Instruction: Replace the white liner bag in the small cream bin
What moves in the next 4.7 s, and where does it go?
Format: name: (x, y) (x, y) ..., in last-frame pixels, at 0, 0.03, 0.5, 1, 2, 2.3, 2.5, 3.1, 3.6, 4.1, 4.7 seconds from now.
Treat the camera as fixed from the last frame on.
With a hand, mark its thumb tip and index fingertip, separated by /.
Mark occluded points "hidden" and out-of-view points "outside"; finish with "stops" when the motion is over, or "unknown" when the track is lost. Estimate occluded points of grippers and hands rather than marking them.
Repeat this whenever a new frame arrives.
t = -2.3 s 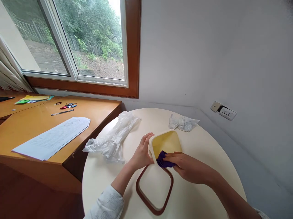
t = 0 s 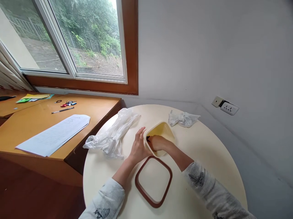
small cream bin: (160, 139) (160, 139) (161, 139) (160, 140) (159, 135) (160, 131) (156, 131) (159, 139) (160, 140) (160, 140) (157, 137)
purple cloth: (148, 139) (149, 139) (158, 151) (152, 138) (161, 148) (153, 141) (144, 139) (151, 145) (151, 139) (153, 152) (166, 149)
left hand: (156, 150)/(147, 130) (156, 150)/(147, 130) (156, 149)/(149, 129) (157, 151)/(150, 130) (152, 147)/(144, 127) (154, 146)/(145, 128) (151, 143)/(142, 127) (152, 147)/(147, 130) (153, 148)/(148, 130) (153, 147)/(148, 130) (152, 146)/(144, 127)
right hand: (150, 147)/(150, 147) (150, 147)/(150, 147) (162, 157)/(161, 162) (155, 146)/(155, 145) (166, 149)/(158, 147) (155, 144)/(153, 143) (146, 144)/(145, 141) (153, 149)/(151, 152) (153, 145)/(153, 145) (159, 157)/(153, 160) (174, 153)/(164, 144)

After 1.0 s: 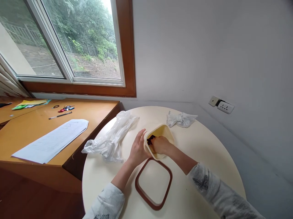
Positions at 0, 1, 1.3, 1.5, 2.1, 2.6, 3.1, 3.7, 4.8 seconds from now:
small cream bin: (159, 141) (157, 137) (158, 133) (154, 133) (158, 140) (158, 142) (158, 141) (156, 138) (151, 134)
purple cloth: (151, 140) (160, 149) (151, 143) (143, 141) (150, 147) (150, 140) (152, 153) (164, 150) (160, 121)
left hand: (156, 153)/(148, 132) (150, 149)/(142, 129) (153, 147)/(144, 130) (150, 145)/(140, 130) (151, 149)/(145, 132) (152, 150)/(146, 132) (152, 149)/(146, 132) (151, 147)/(143, 129) (153, 148)/(138, 126)
right hand: (154, 147)/(154, 146) (164, 150)/(157, 148) (154, 146)/(151, 145) (145, 146)/(143, 144) (152, 151)/(151, 153) (152, 147)/(152, 147) (158, 158)/(152, 162) (173, 153)/(162, 145) (160, 125)/(159, 117)

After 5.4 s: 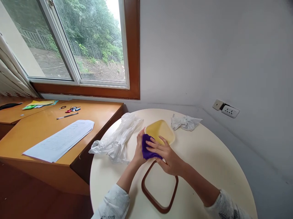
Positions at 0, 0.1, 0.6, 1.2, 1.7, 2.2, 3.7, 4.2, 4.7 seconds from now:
purple cloth: (149, 148) (154, 153) (182, 145) (172, 135) (162, 156) (189, 157) (195, 168) stops
loose white liner bag: (116, 139) (116, 139) (116, 139) (116, 139) (116, 139) (116, 139) (124, 143) (162, 184) (181, 153)
left hand: (157, 149)/(147, 130) (157, 148)/(147, 129) (159, 151)/(147, 128) (159, 150)/(147, 128) (158, 146)/(142, 127) (159, 137)/(149, 119) (127, 142)/(130, 135) (146, 144)/(149, 147) (151, 163)/(147, 131)
right hand: (157, 157)/(146, 149) (161, 162)/(151, 157) (187, 140)/(184, 142) (176, 141)/(170, 132) (164, 162)/(160, 150) (197, 153)/(192, 148) (199, 157)/(197, 150) (150, 157)/(149, 141) (171, 137)/(162, 133)

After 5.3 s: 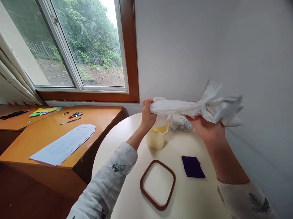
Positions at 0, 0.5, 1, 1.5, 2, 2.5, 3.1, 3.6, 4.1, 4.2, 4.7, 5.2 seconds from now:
loose white liner bag: (195, 108) (186, 104) (167, 109) (164, 110) (161, 110) (160, 116) (163, 119) (161, 135) (160, 135) (160, 135) (159, 134) (157, 137)
left hand: (153, 111)/(155, 104) (159, 124)/(156, 122) (156, 128)/(154, 120) (159, 132)/(158, 130) (155, 109)/(157, 105) (155, 116)/(153, 112) (145, 110)/(149, 110) (134, 129)/(135, 130) (143, 142)/(143, 124) (143, 133)/(145, 129) (148, 117)/(146, 120) (144, 130)/(143, 127)
right hand: (216, 105)/(201, 97) (187, 101)/(189, 99) (166, 107)/(165, 106) (163, 110)/(162, 108) (159, 117)/(158, 112) (168, 119)/(165, 114) (183, 117)/(182, 113) (188, 135)/(185, 134) (181, 137)/(178, 129) (182, 131)/(179, 129) (172, 121)/(172, 124) (171, 129)/(170, 127)

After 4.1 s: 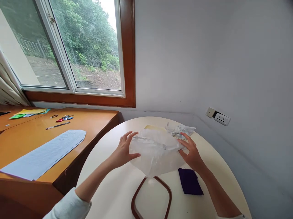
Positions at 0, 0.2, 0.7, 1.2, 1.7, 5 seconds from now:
loose white liner bag: (157, 151) (157, 152) (155, 147) (153, 151) (155, 150) (156, 163)
left hand: (138, 154)/(138, 134) (138, 143)/(141, 139) (144, 125)/(142, 128) (140, 139)/(138, 135) (149, 149)/(153, 144) (146, 161)/(146, 167)
right hand: (178, 149)/(175, 140) (180, 142)/(176, 140) (169, 130)/(169, 133) (168, 138)/(167, 136) (167, 140)/(160, 137) (145, 152)/(145, 146)

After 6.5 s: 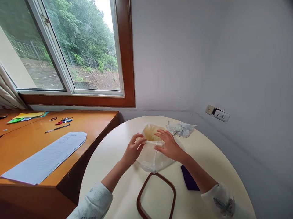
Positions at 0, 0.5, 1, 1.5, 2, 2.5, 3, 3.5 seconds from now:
left hand: (144, 143)/(147, 141) (141, 148)/(135, 135) (139, 140)/(136, 128) (140, 127)/(148, 126) (141, 139)/(138, 126) (149, 154)/(150, 141) (139, 155)/(138, 133) (136, 124)/(139, 119)
right hand: (155, 147)/(153, 134) (155, 146)/(157, 131) (166, 131)/(167, 122) (168, 131)/(166, 124) (167, 140)/(174, 127) (154, 153)/(168, 134) (165, 159)/(171, 134) (170, 128)/(169, 122)

